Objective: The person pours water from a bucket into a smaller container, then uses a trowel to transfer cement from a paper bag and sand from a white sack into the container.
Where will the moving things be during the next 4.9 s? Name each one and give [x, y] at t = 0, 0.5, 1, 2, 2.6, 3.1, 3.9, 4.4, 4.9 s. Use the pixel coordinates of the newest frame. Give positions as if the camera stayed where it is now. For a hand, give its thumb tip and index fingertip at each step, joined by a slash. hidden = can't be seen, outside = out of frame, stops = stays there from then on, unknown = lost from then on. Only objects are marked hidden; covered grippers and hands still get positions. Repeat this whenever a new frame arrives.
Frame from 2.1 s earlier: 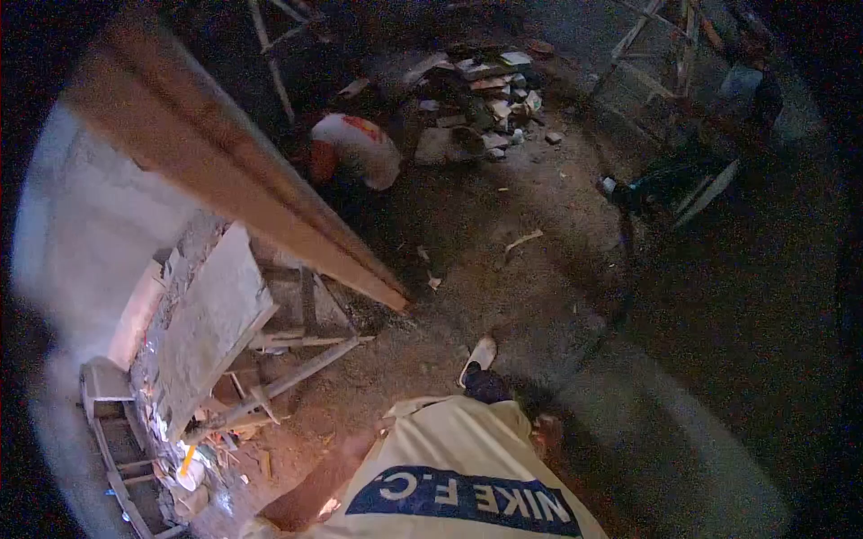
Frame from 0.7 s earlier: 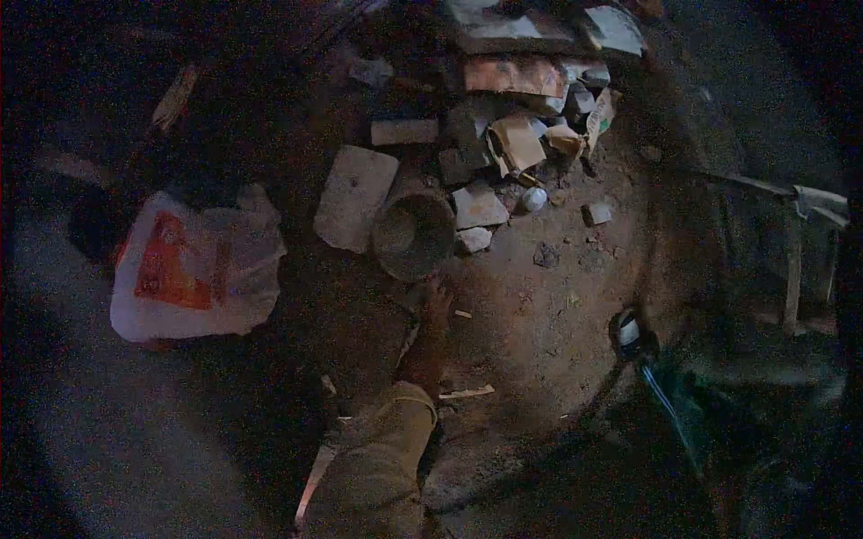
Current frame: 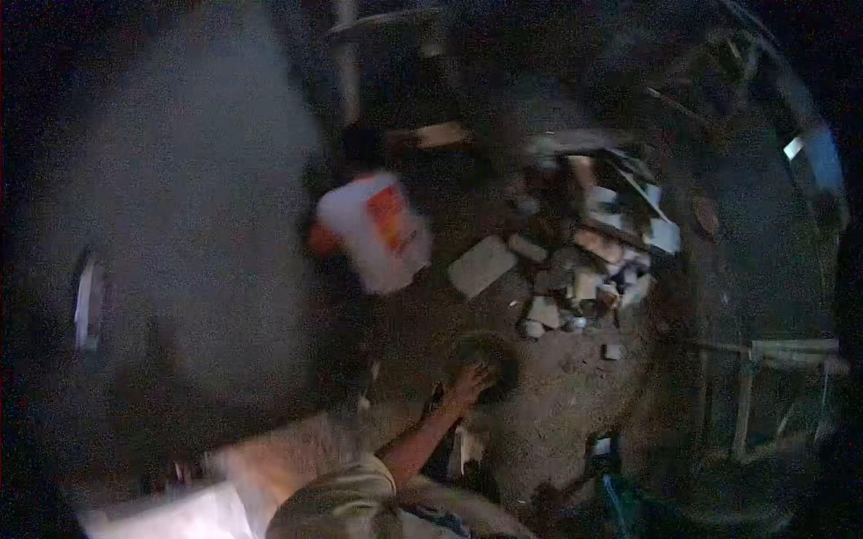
small gray bucket with wire handle: [480, 367] [391, 456] [283, 507] outside outside outside outside outside outside
left hand: [472, 371]/[479, 358] [356, 473]/[363, 458] [269, 520]/[270, 521] outside outside outside outside outside outside
right hand: [545, 475]/[540, 477] [505, 445]/[506, 446] [346, 451]/[348, 451] [188, 460]/[190, 458] outside outside outside outside outside

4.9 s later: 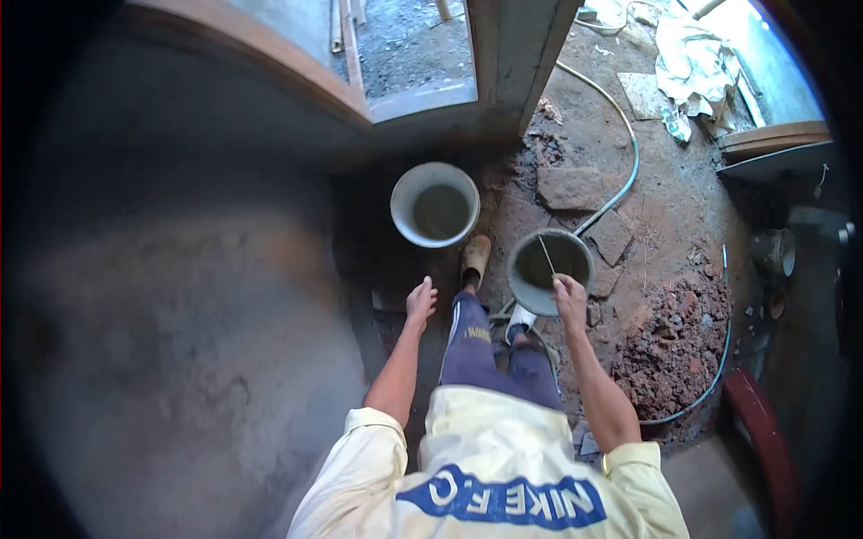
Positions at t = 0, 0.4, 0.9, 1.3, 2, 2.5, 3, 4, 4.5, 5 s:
small gray bucket with wire handle: [550, 271] [546, 250] [526, 235] stops
large white plastic bucket: [434, 205] [434, 205] [432, 208] [450, 200] [473, 231] [483, 236] [491, 233] stops
left hand: [428, 274]/[429, 282] [398, 229]/[393, 239] [398, 230]/[399, 229] [420, 225]/[416, 221] [448, 248]/[437, 243] [473, 257]/[457, 250] [497, 255]/[479, 249] [516, 256]/[498, 252] stops
right hand: [557, 281]/[555, 278] [554, 252]/[554, 254] [567, 249]/[571, 244] [547, 276]/[551, 274] [499, 272]/[504, 266] [506, 276]/[511, 269] [516, 275]/[519, 269] stops

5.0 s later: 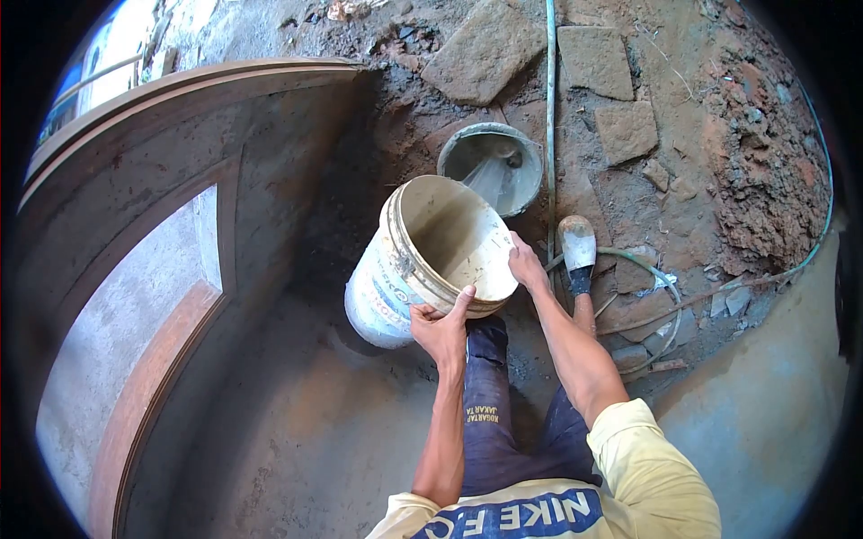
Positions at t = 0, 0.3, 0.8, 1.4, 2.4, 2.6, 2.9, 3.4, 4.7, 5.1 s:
small gray bucket with wire handle: [491, 166] [491, 166] [491, 166] [491, 166] [491, 172] [488, 173] [527, 216] [651, 377] [809, 294] hidden
large white plastic bucket: [431, 259] [431, 259] [430, 260] [426, 259] [348, 264] [355, 266] [362, 264] [354, 268] stops
left hand: [468, 289]/[440, 306] [467, 288]/[440, 306] [468, 288]/[442, 306] [464, 289]/[437, 304] [352, 326]/[353, 320] [366, 323]/[369, 316] [372, 318]/[380, 313] [376, 329]/[370, 313] [603, 180]/[564, 161] unknown
right hand: [514, 248]/[509, 233] [514, 247]/[508, 232] [513, 247]/[507, 233] [511, 248]/[507, 234] [518, 164]/[535, 141] [492, 204]/[504, 182] [542, 257]/[562, 230] [668, 416]/[682, 403] [833, 332]/[826, 330] unknown

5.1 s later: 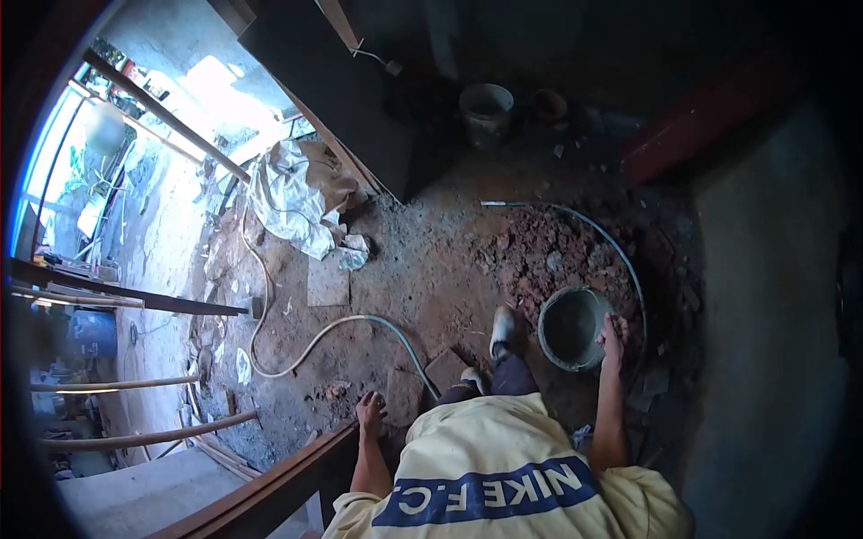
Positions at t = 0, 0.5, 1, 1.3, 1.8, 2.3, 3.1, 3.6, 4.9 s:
small gray bucket with wire handle: [576, 329] [565, 223] [540, 152] [530, 121] [525, 136] [527, 128] stops
left hand: [377, 394]/[375, 391] [386, 301]/[382, 308] [412, 169]/[408, 177] [449, 84]/[449, 90] [476, 95]/[477, 104] [479, 121]/[481, 129] [501, 105]/[505, 115] [481, 124]/[484, 128] [482, 124]/[485, 131]
right hand: [607, 313]/[609, 317] [580, 211]/[583, 218] [557, 153]/[557, 158] [548, 129]/[546, 133] [540, 143]/[537, 151] [538, 137]/[536, 145] stops

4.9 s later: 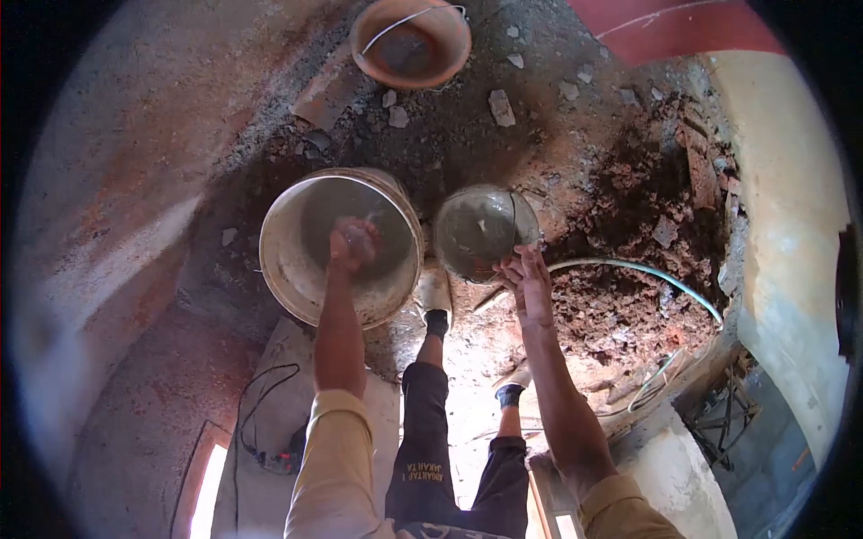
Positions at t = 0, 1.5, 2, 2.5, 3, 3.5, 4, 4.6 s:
small gray bucket with wire handle: [485, 233] [627, 493] [586, 497] [588, 495] [624, 469] [656, 457] [689, 436] [717, 415]
left hand: [340, 220]/[355, 219] [517, 468]/[507, 458] [692, 392]/[687, 383] [725, 391]/[724, 391] [735, 403]/[735, 398] [736, 372]/[733, 368] [750, 388]/[749, 385] [762, 380]/[761, 377]
right hand: [530, 251]/[519, 249] [632, 495]/[626, 485] [583, 508]/[584, 502] [591, 504]/[583, 503] [622, 477]/[619, 476] [657, 463]/[654, 463] [695, 437]/[693, 436] [718, 416]/[715, 416]

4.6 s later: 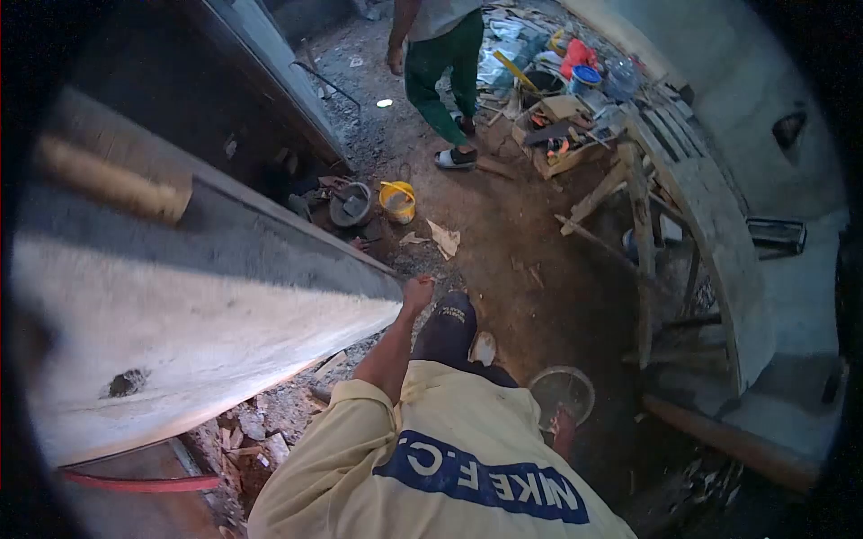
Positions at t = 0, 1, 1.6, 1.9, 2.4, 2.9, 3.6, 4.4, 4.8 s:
small gray bucket with wire handle: [561, 398] [539, 95] [556, 52] [572, 57] [580, 74] [549, 44] [491, 9] [452, 26] [422, 32]
left hand: [435, 280]/[432, 279] [412, 166]/[414, 172] [490, 42]/[489, 45] [489, 20]/[489, 23] [471, 21]/[470, 27] [445, 16]/[445, 21] [406, 23]/[403, 28] [346, 24]/[343, 30] outside
right hand: [559, 403]/[555, 412] [563, 87]/[565, 96] [571, 46]/[570, 49] [585, 50]/[585, 55] [592, 64]/[592, 67] [563, 35]/[563, 37] outside/[509, 3] [463, 21]/[459, 25] [428, 29]/[422, 31]

